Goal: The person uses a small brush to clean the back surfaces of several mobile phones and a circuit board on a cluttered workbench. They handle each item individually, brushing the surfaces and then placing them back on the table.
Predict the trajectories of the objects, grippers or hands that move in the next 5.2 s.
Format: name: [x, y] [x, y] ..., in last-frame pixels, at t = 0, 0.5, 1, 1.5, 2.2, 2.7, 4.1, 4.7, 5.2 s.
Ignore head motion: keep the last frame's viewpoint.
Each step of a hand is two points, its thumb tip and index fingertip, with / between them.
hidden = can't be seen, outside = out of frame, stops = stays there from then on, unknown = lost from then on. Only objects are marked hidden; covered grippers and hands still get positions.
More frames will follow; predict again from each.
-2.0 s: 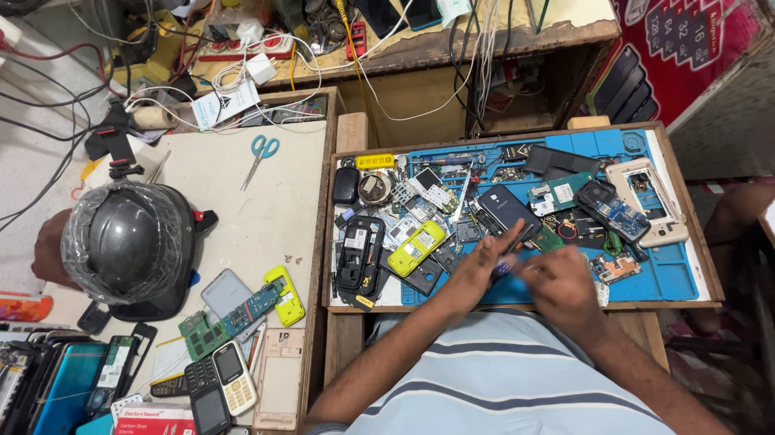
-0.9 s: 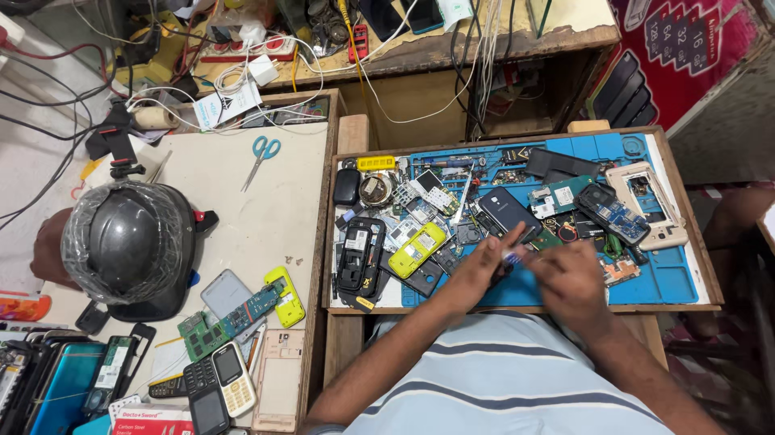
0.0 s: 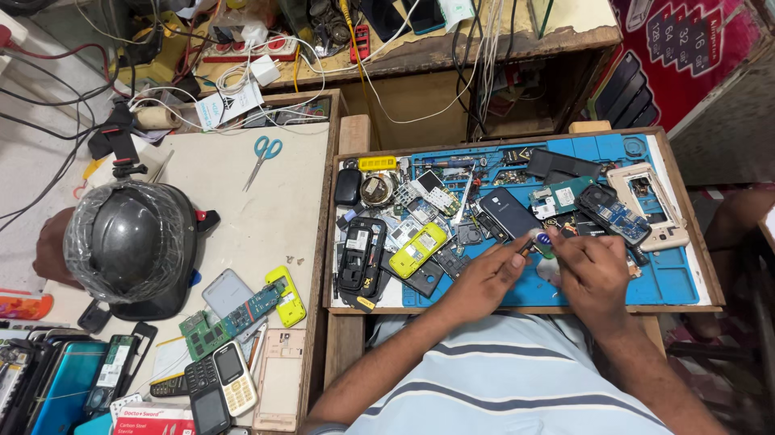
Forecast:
small blue and pink toothbrush: [549, 244] [552, 242] [551, 237] [560, 243] [534, 257] [554, 244] [533, 249] [512, 268] [492, 283]
black phone with white label and no back cover: [518, 253] [522, 253] [527, 252] [518, 252] [515, 254] [518, 252] [513, 251] [493, 240] [474, 231]
left hand: [521, 258]/[526, 236] [528, 262]/[531, 233] [531, 267]/[537, 238] [523, 259]/[532, 230] [528, 262]/[533, 234] [526, 258]/[532, 230] [509, 246]/[525, 238] [491, 232]/[508, 232] [460, 223]/[483, 217]
right hand: [553, 256]/[547, 232] [559, 253]/[552, 229] [556, 248]/[553, 223] [557, 250]/[560, 228] [545, 265]/[538, 244] [555, 249]/[554, 228] [542, 259]/[536, 237] [528, 281]/[512, 267] [514, 294]/[484, 275]

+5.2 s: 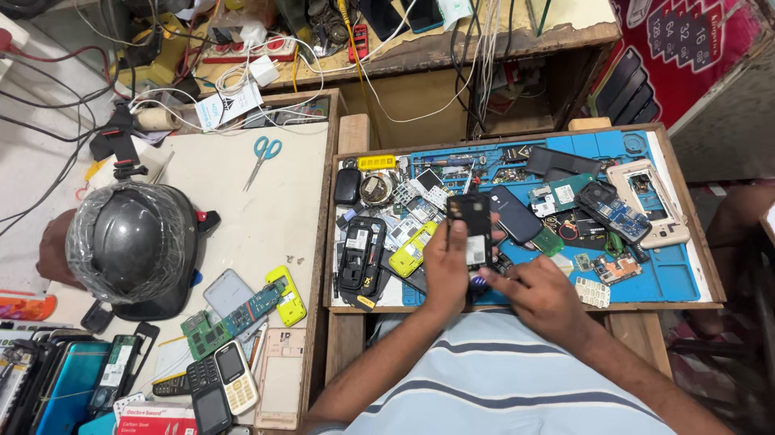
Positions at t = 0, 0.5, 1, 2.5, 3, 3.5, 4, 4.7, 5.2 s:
small blue and pink toothbrush: [489, 282] [522, 246] [504, 258] [509, 257] [513, 253] [523, 241] [514, 252] [501, 262] [522, 242]
left hand: [456, 222]/[479, 216] [476, 225]/[485, 207] [481, 227]/[489, 217] [493, 235]/[495, 223] [488, 234]/[491, 224] [486, 234]/[493, 223] [483, 231]/[486, 225] [483, 231]/[484, 220] [484, 234]/[489, 227]
right hand: [512, 292]/[481, 274] [527, 261]/[519, 236] [522, 270]/[507, 248] [527, 273]/[513, 262] [529, 265]/[516, 255] [531, 261]/[518, 234] [522, 267]/[508, 243] [521, 272]/[499, 252] [530, 258]/[519, 232]

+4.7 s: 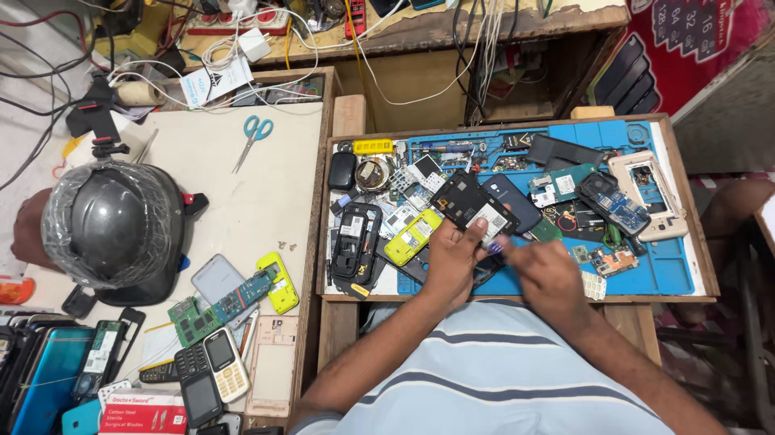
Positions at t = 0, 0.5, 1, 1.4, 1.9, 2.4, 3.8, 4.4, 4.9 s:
small blue and pink toothbrush: [501, 250] [524, 231] [500, 249] [523, 228] [493, 253] [522, 229] [496, 249] [509, 241] [505, 250]
right hand: [521, 261]/[500, 240] [531, 247]/[522, 220] [522, 262]/[500, 240] [533, 247]/[520, 220] [516, 266]/[495, 244] [532, 248]/[519, 222] [527, 258]/[500, 242] [533, 253]/[508, 230] [531, 262]/[500, 241]

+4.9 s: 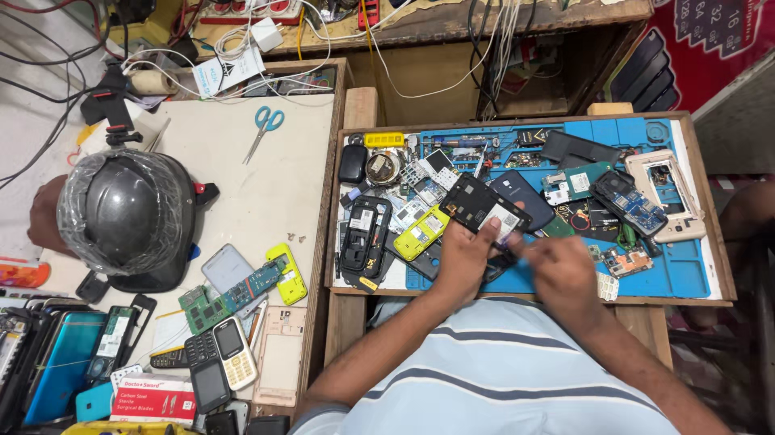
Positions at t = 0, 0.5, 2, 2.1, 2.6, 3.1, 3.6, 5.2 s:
small blue and pink toothbrush: [516, 249] [531, 235] [525, 230] [511, 250] [548, 236] [541, 237] [551, 247] [600, 271]
black phone with white label and no back cover: [486, 211] [487, 212] [486, 211] [492, 207] [522, 218] [530, 253] [490, 219] hidden
left hand: [499, 219]/[507, 207] [502, 219]/[511, 210] [495, 220]/[496, 206] [499, 223]/[498, 207] [521, 243]/[520, 204] [534, 251]/[538, 225] [484, 215]/[482, 201] unknown
right hand: [542, 262]/[512, 240] [546, 256]/[526, 224] [543, 254]/[526, 236] [537, 261]/[516, 254] [565, 252]/[557, 237] [552, 254]/[542, 229] [552, 255]/[549, 237] [604, 251]/[571, 247]

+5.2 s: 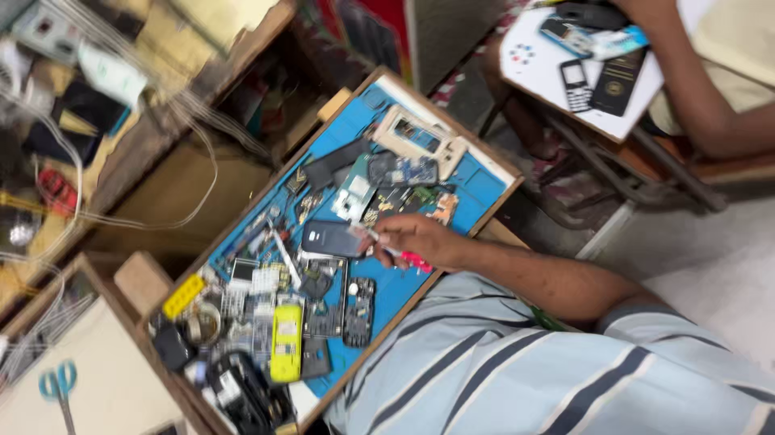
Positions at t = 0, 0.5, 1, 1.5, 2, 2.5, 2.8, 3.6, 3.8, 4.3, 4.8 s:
small blue and pink toothbrush: [394, 250] [364, 255] [357, 263] [392, 208] [384, 255] [365, 286] [394, 259] [413, 184] [404, 195] [395, 216] [376, 249]
black phone with exposed blue circuit board: [402, 169] [402, 169] [402, 169] [402, 169] [402, 169] [402, 169] [402, 169] [398, 176] [403, 177] [383, 195] [353, 260]
right hand: [380, 238]/[364, 250] [372, 260]/[358, 261] [373, 270]/[357, 261] [394, 223]/[388, 214] [377, 249]/[362, 254] [368, 280]/[349, 271] [379, 250]/[371, 236] [393, 192]/[391, 173] [397, 212]/[388, 175] [377, 227]/[370, 199] [369, 256]/[360, 205]

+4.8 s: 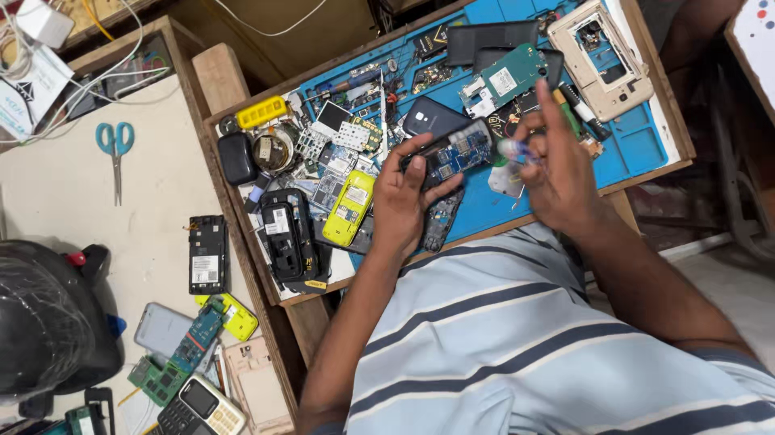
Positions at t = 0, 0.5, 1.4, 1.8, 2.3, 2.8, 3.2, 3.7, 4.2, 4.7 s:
small blue and pink toothbrush: [521, 153] [458, 175] [468, 162] [455, 189] [474, 166] [477, 189] [499, 177] [510, 114] [489, 199] [496, 194]
black phone with exposed blue circuit board: [451, 153] [453, 148] [444, 147] [447, 143] [450, 147] [432, 151] [433, 156] [443, 148] [461, 179] [473, 172]
left hand: [418, 158]/[429, 141] [424, 165]/[425, 143] [420, 167]/[417, 142] [421, 168]/[422, 144] [419, 177]/[419, 153] [414, 169]/[409, 152] [417, 172]/[411, 155] [408, 169]/[413, 152] [427, 168]/[434, 165] [440, 175]/[443, 164]
right hand: [510, 158]/[532, 90] [472, 185]/[440, 178] [486, 179]/[456, 161] [483, 196]/[448, 186] [489, 180]/[456, 162] [485, 193]/[458, 184] [486, 196]/[461, 171] [510, 139]/[506, 108] [466, 212]/[459, 167] [465, 204]/[465, 165]

